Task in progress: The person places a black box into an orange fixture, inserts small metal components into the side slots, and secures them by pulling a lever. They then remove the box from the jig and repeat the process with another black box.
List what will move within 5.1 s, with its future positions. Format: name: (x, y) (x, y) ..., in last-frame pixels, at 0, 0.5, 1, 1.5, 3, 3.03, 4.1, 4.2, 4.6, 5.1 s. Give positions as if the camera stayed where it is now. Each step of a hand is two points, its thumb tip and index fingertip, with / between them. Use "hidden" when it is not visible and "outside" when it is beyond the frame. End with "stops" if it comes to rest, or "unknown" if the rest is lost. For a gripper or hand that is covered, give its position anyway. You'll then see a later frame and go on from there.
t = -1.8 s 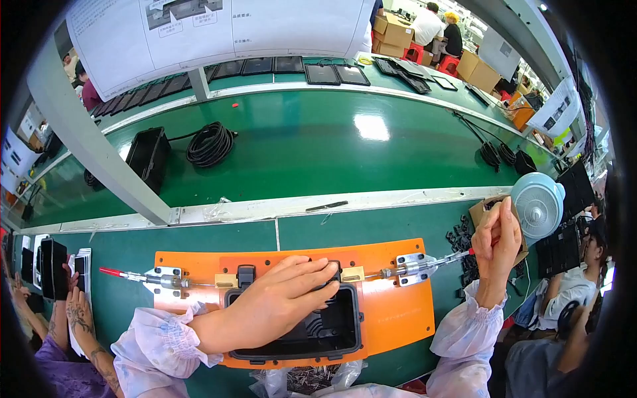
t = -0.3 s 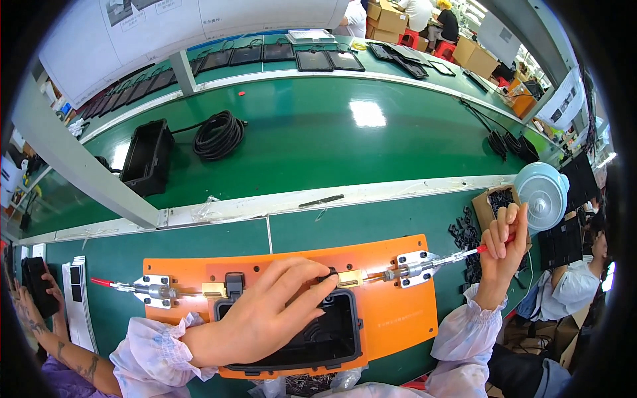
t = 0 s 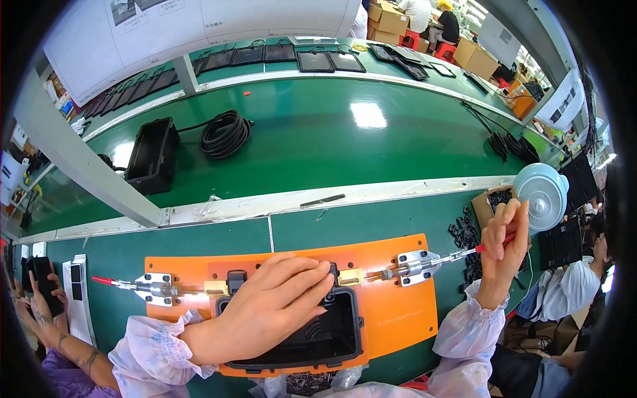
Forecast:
red-handled toggle clamp lever: (102, 281) (102, 281) (102, 281) (102, 281) (102, 281) (102, 281) (102, 281) (104, 284) (108, 293) (91, 295)
left hand: (314, 312)/(328, 279) (315, 310)/(330, 280) (310, 314)/(322, 280) (318, 290)/(330, 252) (270, 287)/(268, 233) (257, 286)/(250, 232) (174, 292)/(175, 259) (127, 280)/(113, 252) (87, 288)/(97, 273) (62, 294)/(64, 268)
right hand: (527, 201)/(509, 219) (515, 198)/(496, 231) (486, 223)/(477, 222) (482, 223)/(469, 225) (519, 208)/(505, 198) (519, 208)/(506, 197) (522, 201)/(510, 203) (523, 201)/(512, 204) stops

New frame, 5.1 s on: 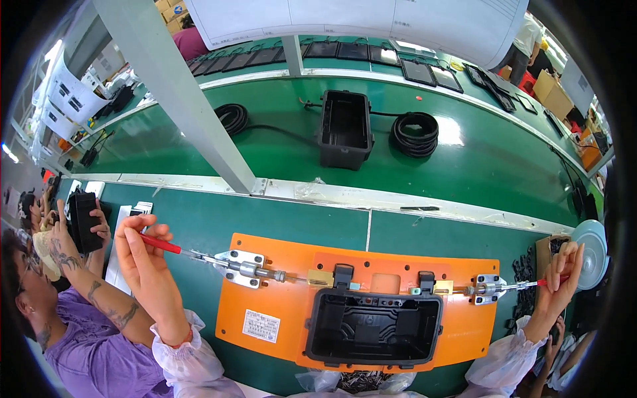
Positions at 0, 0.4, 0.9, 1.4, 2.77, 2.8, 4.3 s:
left hand: (126, 235)/(135, 209) (134, 224)/(136, 205) (129, 233)/(138, 214) (129, 235)/(139, 216) (394, 345)/(413, 293) (393, 340)/(412, 292) (391, 314)/(420, 293)
right hand: (580, 250)/(569, 253) (580, 250)/(569, 257) (581, 250)/(569, 260) (577, 247)/(563, 259) (581, 252)/(563, 257) (581, 252)/(563, 258) (580, 245)/(557, 272)

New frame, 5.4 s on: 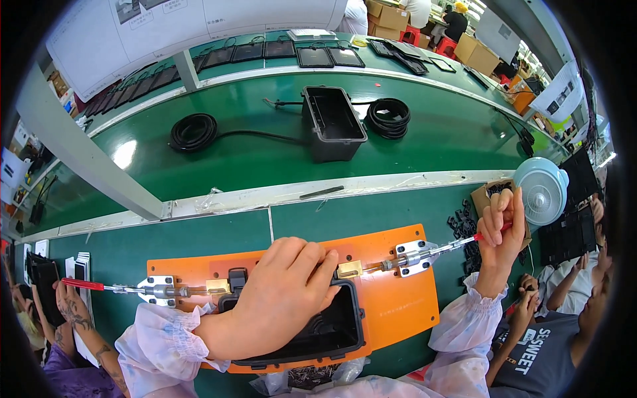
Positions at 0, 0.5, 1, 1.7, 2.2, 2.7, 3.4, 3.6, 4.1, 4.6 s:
black plastic box: (333, 122) (333, 122) (333, 122) (333, 122) (333, 122) (333, 122) (381, 119) (381, 119) (320, 139) (288, 204)
left hand: (326, 292)/(332, 255) (327, 295)/(334, 256) (331, 295)/(333, 264) (307, 279)/(325, 259) (309, 304)/(325, 281) (310, 305)/(325, 284) (275, 246)/(281, 223) (244, 220)/(247, 201) (176, 181)/(179, 165) (216, 232)/(219, 213)
right hand: (520, 190)/(503, 207) (509, 184)/(491, 222) (528, 193)/(505, 203) (522, 193)/(501, 206) (519, 184)/(498, 216) (515, 193)/(499, 202) (384, 135)/(400, 129) (375, 137)/(390, 126) (366, 169)/(358, 141) (356, 227)/(323, 190)

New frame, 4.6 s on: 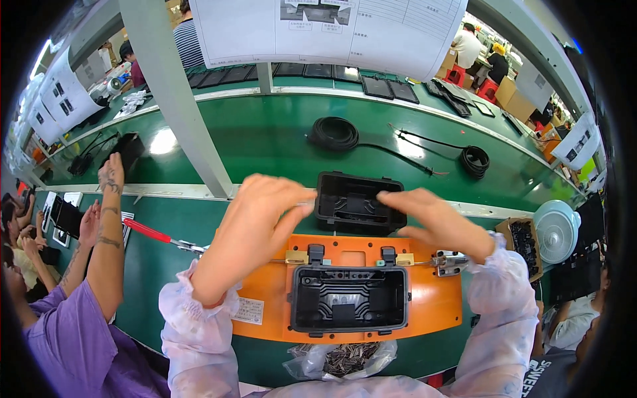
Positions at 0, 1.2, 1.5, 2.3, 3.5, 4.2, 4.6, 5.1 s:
red-handled toggle clamp lever: hidden (491, 252) (491, 252) (491, 252) (491, 252) (492, 256) (495, 251) (499, 238)
left hand: (305, 211)/(309, 196) (263, 269)/(267, 240) (263, 275)/(267, 252) (300, 283)/(306, 249) (300, 285)/(310, 267) (315, 290)/(330, 262) (367, 293)/(384, 266) (368, 296)/(382, 270)
right hand: (404, 233)/(385, 198) (328, 268)/(320, 250) (328, 272)/(319, 250) (332, 283)/(323, 251) (527, 255)/(534, 239) (514, 238)/(501, 231) (525, 234)/(516, 229) (529, 215)/(512, 227)

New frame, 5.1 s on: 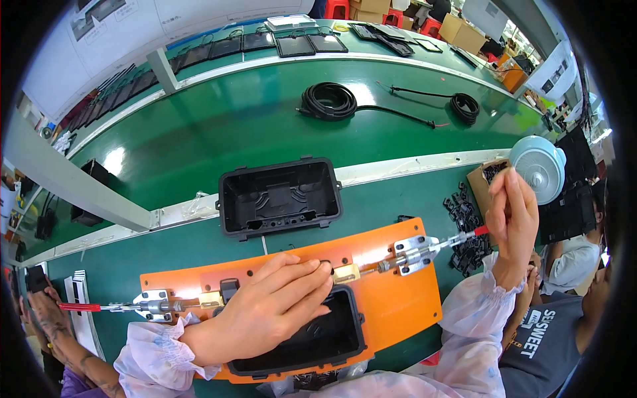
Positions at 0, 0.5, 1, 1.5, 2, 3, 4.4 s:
left hand: (317, 311)/(325, 281) (321, 320)/(328, 286) (323, 321)/(327, 273) (312, 291)/(328, 279) (311, 287)/(326, 277) (314, 316)/(329, 286) (310, 293)/(322, 275)
right hand: (515, 170)/(494, 188) (531, 172)/(513, 217) (527, 186)/(516, 203) (518, 187)/(509, 201) (517, 187)/(508, 201) (521, 172)/(499, 209) (485, 198)/(476, 198)

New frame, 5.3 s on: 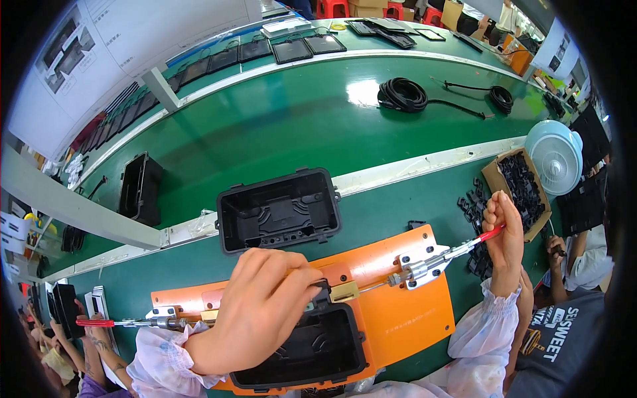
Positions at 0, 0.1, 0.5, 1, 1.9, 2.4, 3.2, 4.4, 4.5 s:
red-handled toggle clamp lever: (490, 234) (491, 233) (501, 231) (499, 232) (500, 229) (506, 222) hidden (447, 267) (447, 267)
red-handled toggle clamp lever: (96, 322) (96, 322) (96, 322) (96, 322) (96, 322) (96, 322) (108, 318) (103, 325) (103, 325)
left hand: (307, 293)/(309, 277) (312, 310)/(315, 292) (311, 331)/(324, 305) (321, 328)/(333, 304) (311, 322)/(329, 302) (291, 333)/(297, 287) (94, 329)/(94, 306) (84, 327)/(86, 316) (84, 327)/(86, 316)
right hand: (503, 191)/(493, 196) (506, 192)/(496, 195) (544, 180)/(531, 193) (527, 165)/(513, 209) (542, 168)/(521, 205) (548, 179)/(527, 201) (451, 217)/(451, 191) (276, 330)/(253, 311) (277, 329)/(255, 309)

